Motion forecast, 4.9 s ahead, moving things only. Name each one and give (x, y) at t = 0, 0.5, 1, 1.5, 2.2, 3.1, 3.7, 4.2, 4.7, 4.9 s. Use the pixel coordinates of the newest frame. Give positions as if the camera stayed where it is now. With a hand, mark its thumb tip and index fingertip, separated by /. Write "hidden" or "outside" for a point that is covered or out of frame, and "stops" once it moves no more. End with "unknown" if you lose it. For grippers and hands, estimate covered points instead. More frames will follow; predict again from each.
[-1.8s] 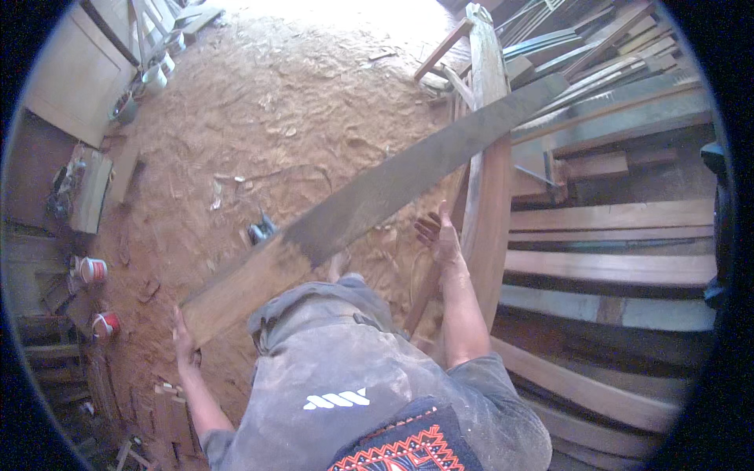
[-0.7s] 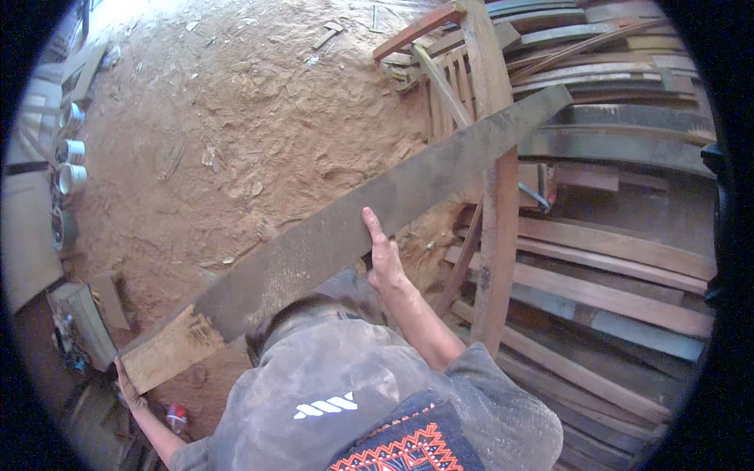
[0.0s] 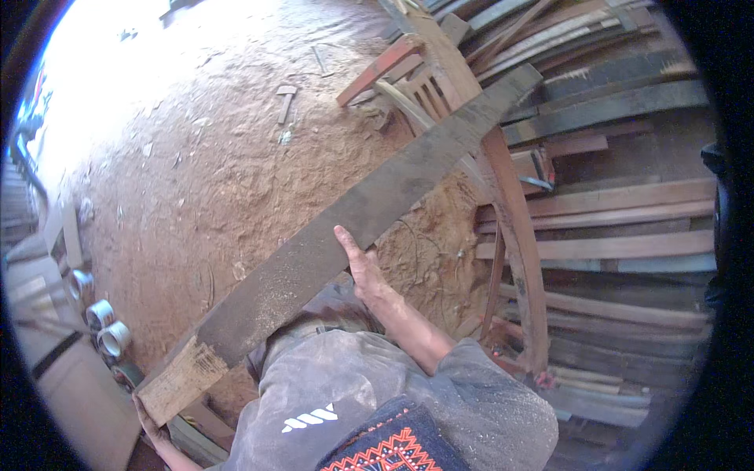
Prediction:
long dark wooden beam: (359, 215) (350, 196) (395, 331) (427, 299) (276, 360) (265, 444) (264, 455) (315, 370) (353, 306) (371, 292)
left hand: (133, 397)/(139, 385) (102, 320)/(111, 311) (146, 386)/(153, 370) (168, 342)/(174, 328) (118, 327)/(138, 283) (91, 401)/(101, 329) (104, 417)/(113, 348) (116, 339)/(141, 296) (143, 273)/(160, 263) (142, 261)/(155, 252)
right hand: (336, 226)/(340, 221) (314, 227)/(319, 218) (469, 269)/(453, 262) (487, 259)/(475, 258) (334, 341)/(327, 308) (427, 386)/(400, 328) (399, 429)/(382, 357) (326, 348)/(309, 309) (285, 306)/(274, 283) (296, 305)/(275, 286)

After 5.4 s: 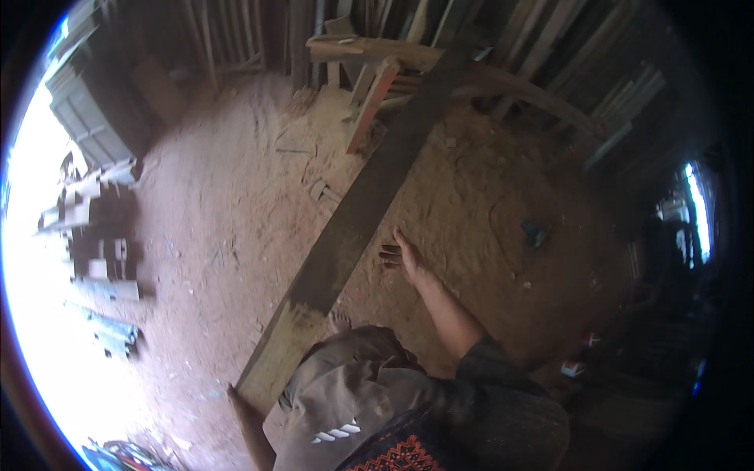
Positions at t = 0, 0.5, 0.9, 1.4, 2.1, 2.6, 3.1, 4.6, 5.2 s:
long dark wooden beam: (368, 200) (359, 148) (367, 123) (422, 99) (442, 95) (414, 94) (382, 85) (260, 23) (335, 112)
right hand: (397, 227)/(391, 235) (339, 174)/(342, 183) (301, 180)/(303, 196) (359, 142)/(350, 156) (394, 117)/(383, 130) (236, 148)/(245, 166) (210, 172)/(245, 183) (199, 131)/(234, 129) (212, 187)/(234, 198)

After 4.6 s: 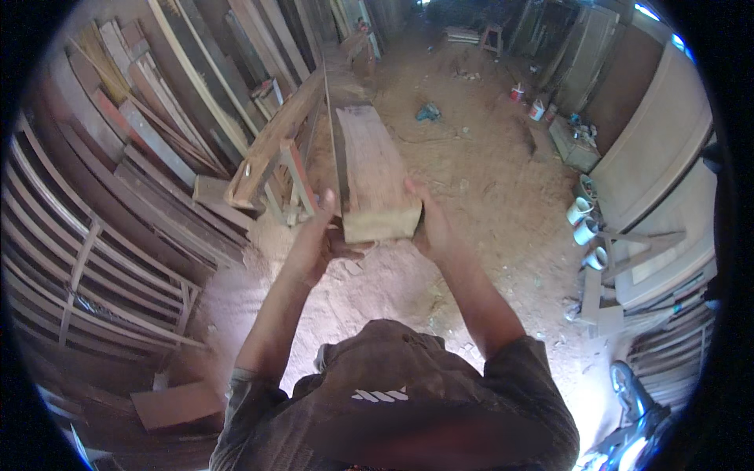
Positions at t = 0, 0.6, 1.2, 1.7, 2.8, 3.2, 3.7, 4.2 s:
long dark wooden beam: (351, 100) (337, 175) (304, 178) (285, 166) (318, 139) (307, 113) (297, 110) (301, 106)
left hand: (333, 201)/(355, 211) (336, 296)/(348, 304) (274, 326)/(289, 316) (270, 321)/(272, 315) (255, 354)/(263, 356) (232, 266)/(243, 268) (215, 226)/(217, 234) (208, 223)/(200, 234)
right hand: (412, 181)/(388, 189) (367, 305)/(372, 299) (345, 288)/(345, 286) (311, 205)/(324, 218) (310, 171)/(319, 186) (306, 139)/(315, 152) (442, 221)/(449, 230) (399, 227)/(400, 233)

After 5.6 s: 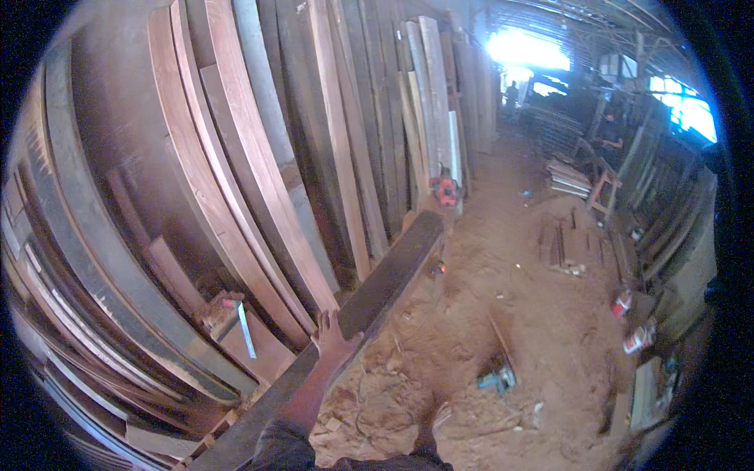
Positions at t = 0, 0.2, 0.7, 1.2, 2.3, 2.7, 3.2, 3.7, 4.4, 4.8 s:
long dark wooden beam: (316, 359) (312, 365) (302, 389) (307, 449) outside outside (435, 431) (453, 397) (453, 403) (454, 408)
red electric planer: (444, 190) (444, 190) (444, 190) (444, 190) (461, 328) (458, 326) (469, 313) (501, 283) stops
left hand: (360, 334)/(332, 312) (359, 346)/(319, 322) (347, 384)/(300, 353) (329, 439)/(287, 430) (444, 421)/(438, 425) (500, 388)/(489, 392) (505, 340)/(486, 344) (578, 242)/(547, 275) (586, 259)/(545, 286) (537, 334)/(508, 337)
right hand: (466, 435)/(467, 438) (474, 383)/(474, 387) (494, 323)/(492, 327) (458, 245)/(456, 243) (458, 317)/(453, 314) (454, 313)/(450, 311) (473, 311)/(450, 318) (535, 240)/(507, 252) (538, 246)/(510, 256) (489, 296)/(464, 300)

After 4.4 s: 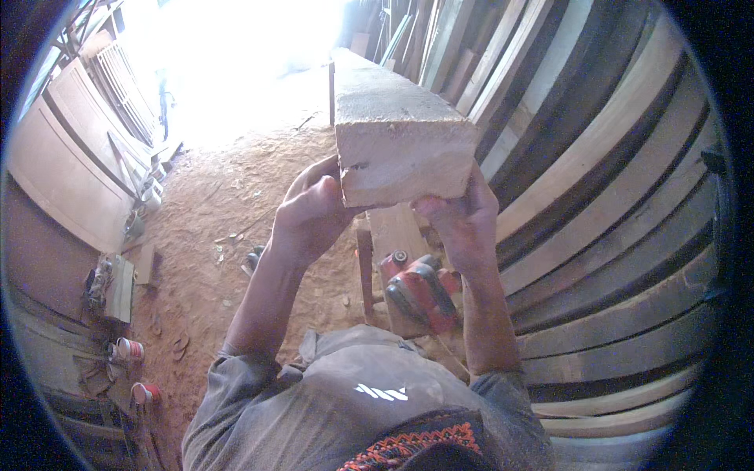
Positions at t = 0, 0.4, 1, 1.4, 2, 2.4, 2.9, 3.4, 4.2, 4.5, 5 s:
long dark wooden beam: (375, 89) (358, 176) (355, 167) (378, 172) stops
red electric planer: (419, 291) (419, 291) (416, 278) (480, 331) (430, 280) (412, 229) (408, 210) (417, 304) (385, 262) (390, 217) (407, 216)
left hand: (313, 174)/(370, 151) (327, 262)/(359, 267) (353, 294)/(368, 302) (398, 298)/(374, 284) (393, 296)/(387, 286) (364, 293)/(364, 290) (326, 292)/(326, 292) (276, 335)/(276, 341) (255, 335)/(256, 340) (298, 290)/(298, 288) (307, 308)/(307, 310)
right hand: (417, 194)/(439, 149) (417, 301)/(439, 270) (425, 298)/(431, 291) (489, 339)/(489, 344) (455, 291)/(453, 316) (435, 226)/(433, 254) (424, 200)/(419, 223) (438, 322)/(430, 344) (421, 267)/(417, 299) (415, 198)/(407, 225) (428, 208)/(415, 229)

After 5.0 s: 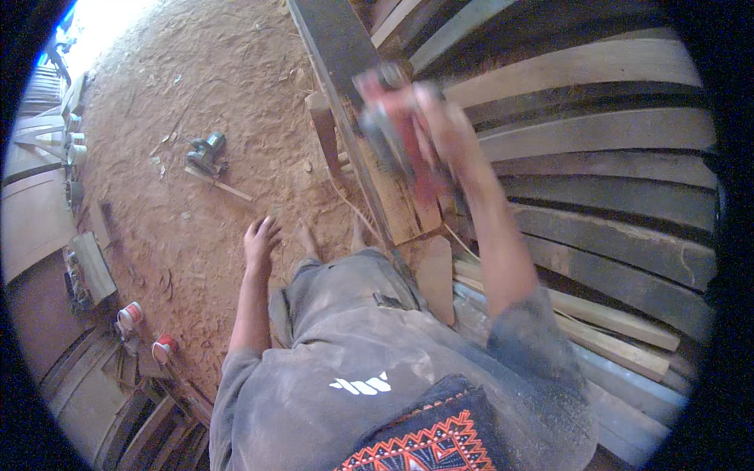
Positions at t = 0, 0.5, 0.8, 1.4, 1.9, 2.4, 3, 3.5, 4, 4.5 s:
red electric planer: (403, 132) (448, 266) (372, 87) (388, 180) (405, 231) (366, 85) (383, 99) (446, 251) (390, 148) (355, 87)
left hand: (268, 221)/(269, 218) (364, 189)/(371, 193) (366, 188)/(371, 193) (377, 204)/(375, 202) (379, 197)/(375, 196) (375, 192)/(376, 199) (372, 194)/(371, 196) (370, 197)/(367, 200) (371, 194)/(368, 197) (378, 195)/(371, 198)
right hand: (426, 97)/(401, 121) (472, 268)/(464, 288) (387, 45)/(379, 78) (415, 170)/(401, 185) (437, 230)/(435, 259) (385, 36)/(382, 72) (402, 56)/(386, 88) (468, 258)/(460, 274) (406, 134)/(401, 139) (376, 45)/(372, 85)

